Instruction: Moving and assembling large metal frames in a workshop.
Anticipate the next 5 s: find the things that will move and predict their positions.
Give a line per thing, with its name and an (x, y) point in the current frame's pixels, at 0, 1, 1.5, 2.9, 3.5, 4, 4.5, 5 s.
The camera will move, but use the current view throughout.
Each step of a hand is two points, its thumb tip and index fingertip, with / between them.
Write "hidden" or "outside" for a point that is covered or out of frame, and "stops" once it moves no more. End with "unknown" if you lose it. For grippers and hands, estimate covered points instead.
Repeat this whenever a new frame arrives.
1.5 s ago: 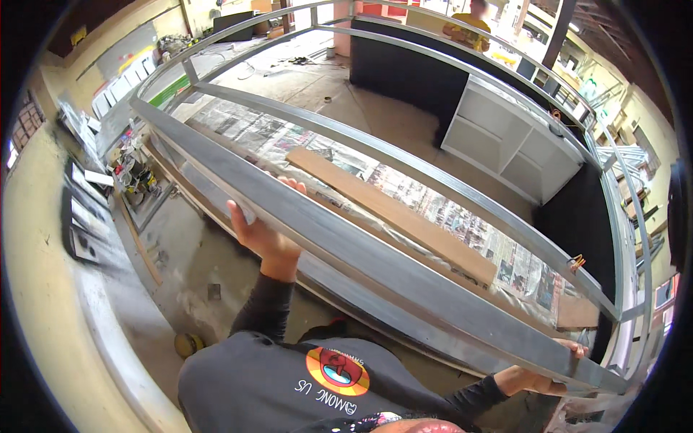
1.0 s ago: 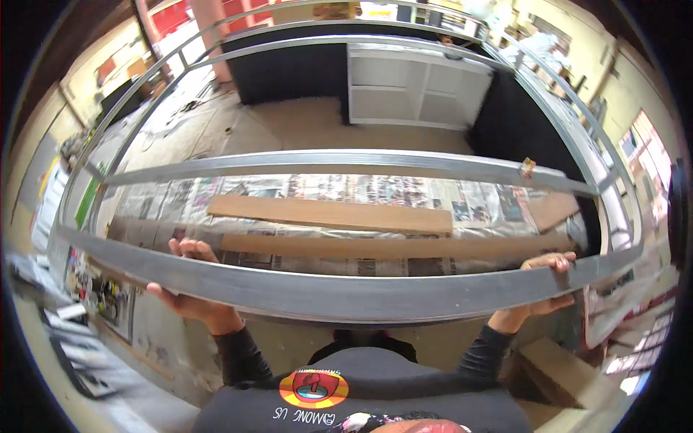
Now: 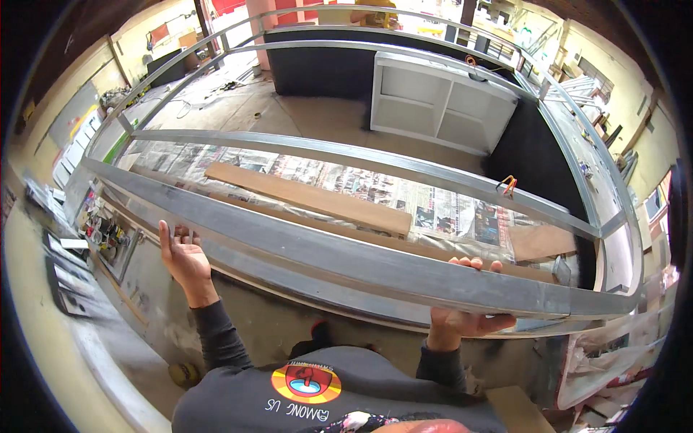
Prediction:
large welded metal frame: (336, 254) (268, 222) (317, 251) (335, 258) (361, 246) (367, 225) (352, 221) (370, 233)
left hand: (159, 225)/(166, 215) (170, 232)/(176, 223) (165, 178)/(159, 117) (140, 206)/(157, 179) (149, 191)/(164, 177) (154, 183)/(168, 166) (154, 177)/(169, 165) (157, 182)/(172, 171)
right hand: (515, 321)/(502, 256) (513, 329)/(517, 282) (520, 318)/(505, 252) (554, 324)/(559, 276) (557, 309)/(556, 265) (558, 288)/(553, 245) (563, 288)/(557, 249) (559, 294)/(555, 253)

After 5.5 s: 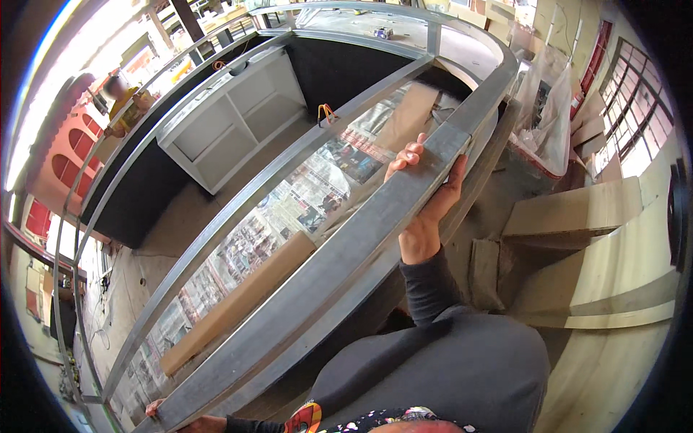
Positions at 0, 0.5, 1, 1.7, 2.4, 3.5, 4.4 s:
large welded metal frame: (319, 281) (284, 316) (231, 367) (226, 367) (259, 341) (301, 321) (264, 340)
left hand: outside/(161, 427) (160, 432)/(153, 414) stops

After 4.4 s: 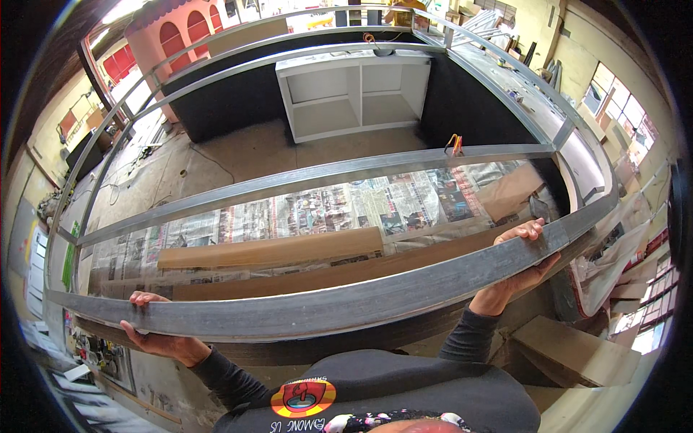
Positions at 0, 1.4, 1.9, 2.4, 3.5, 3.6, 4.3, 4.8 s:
large welded metal frame: (346, 306) (396, 265) (293, 293) (207, 293) (229, 295) (231, 293) (212, 291) (211, 294)
left hand: (125, 317)/(133, 295) (135, 304)/(140, 283) (140, 314)/(146, 291) (141, 303)/(151, 278) stops
right hand: (562, 251)/(546, 217) (560, 236)/(544, 203) (552, 229)/(537, 201) (547, 225)/(531, 190) (561, 242)/(547, 209) (561, 242)/(547, 210) (564, 236)/(549, 205) (555, 243)/(536, 211)

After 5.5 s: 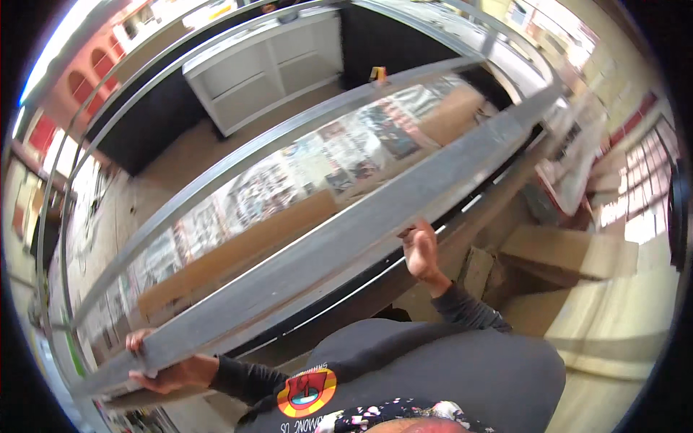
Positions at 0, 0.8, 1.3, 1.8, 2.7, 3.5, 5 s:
large welded metal frame: (314, 260) (315, 250) (236, 247) (235, 240) (207, 230) (164, 209) (200, 284)
left hand: (134, 373)/(128, 346) (134, 373)/(130, 346) (138, 363)/(129, 339) (141, 355)/(138, 316) (235, 382)/(232, 373) (249, 426)/(242, 421) (93, 387)/(87, 383)
right hand: (426, 233)/(399, 217) (398, 239)/(390, 231) (327, 318)/(311, 296) (244, 321)/(226, 303) (214, 311)/(242, 316) (226, 264)/(230, 248) (210, 371)/(225, 356)

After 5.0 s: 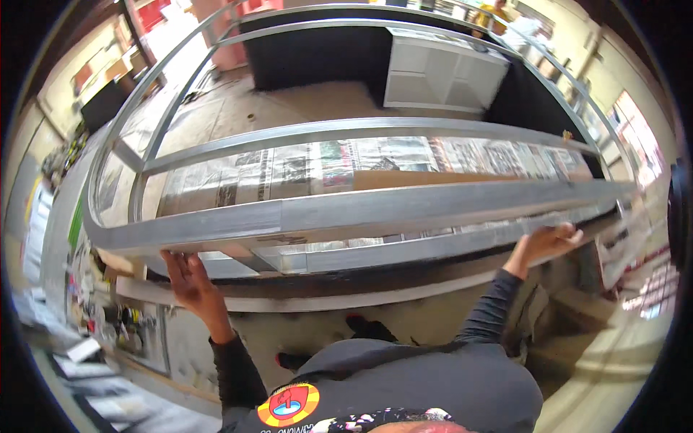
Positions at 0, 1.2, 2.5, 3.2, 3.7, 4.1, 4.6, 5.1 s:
large welded metal frame: (379, 208) (218, 105) stops
small open tin can with red label: hidden hidden (138, 337) (138, 337) (138, 337) (136, 334) (140, 310) (148, 313)
wooden stir stick: hidden hidden hidden (129, 334) (120, 339) (108, 334) (112, 330) (121, 326)
clear plastic mixing cup: hidden hidden (117, 322) (129, 326) stops
left hand: (194, 252)/(169, 241) (196, 353)/(196, 348) (128, 340)/(129, 343) (128, 336)/(130, 338) (118, 341)/(121, 343) (107, 339)/(108, 339) (109, 338)/(110, 339) (125, 331)/(120, 328)
right hand: (567, 228)/(570, 223) (173, 224)/(183, 206) (148, 330)/(150, 325) (135, 334)/(138, 334) (126, 333)/(132, 335) (120, 322)/(124, 328) (125, 299)/(127, 304) (135, 299)/(135, 305)

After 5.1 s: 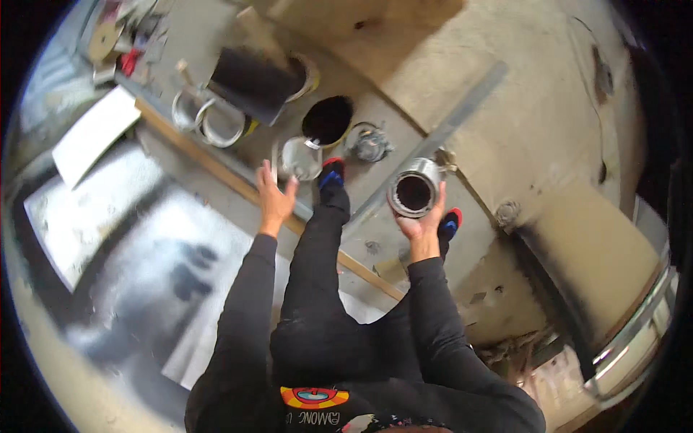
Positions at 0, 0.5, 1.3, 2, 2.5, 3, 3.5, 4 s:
large welded metal frame: (633, 325) (633, 325) (627, 329) (630, 341) stops
small open tin can with red label: (415, 188) (502, 274) (603, 290) (603, 292) (605, 288) (600, 283) (598, 302) (592, 304)
left hand: (293, 181)/(267, 162) (527, 308)/(575, 294) (602, 325)/(618, 310) (604, 332)/(624, 314) (605, 330)/(624, 311) (613, 321)/(623, 291) (616, 325)/(615, 316) (609, 330)/(614, 308)
right hand: (443, 181)/(415, 172) (563, 291)/(537, 295) (605, 391)/(612, 370) (607, 403)/(622, 389) unknown

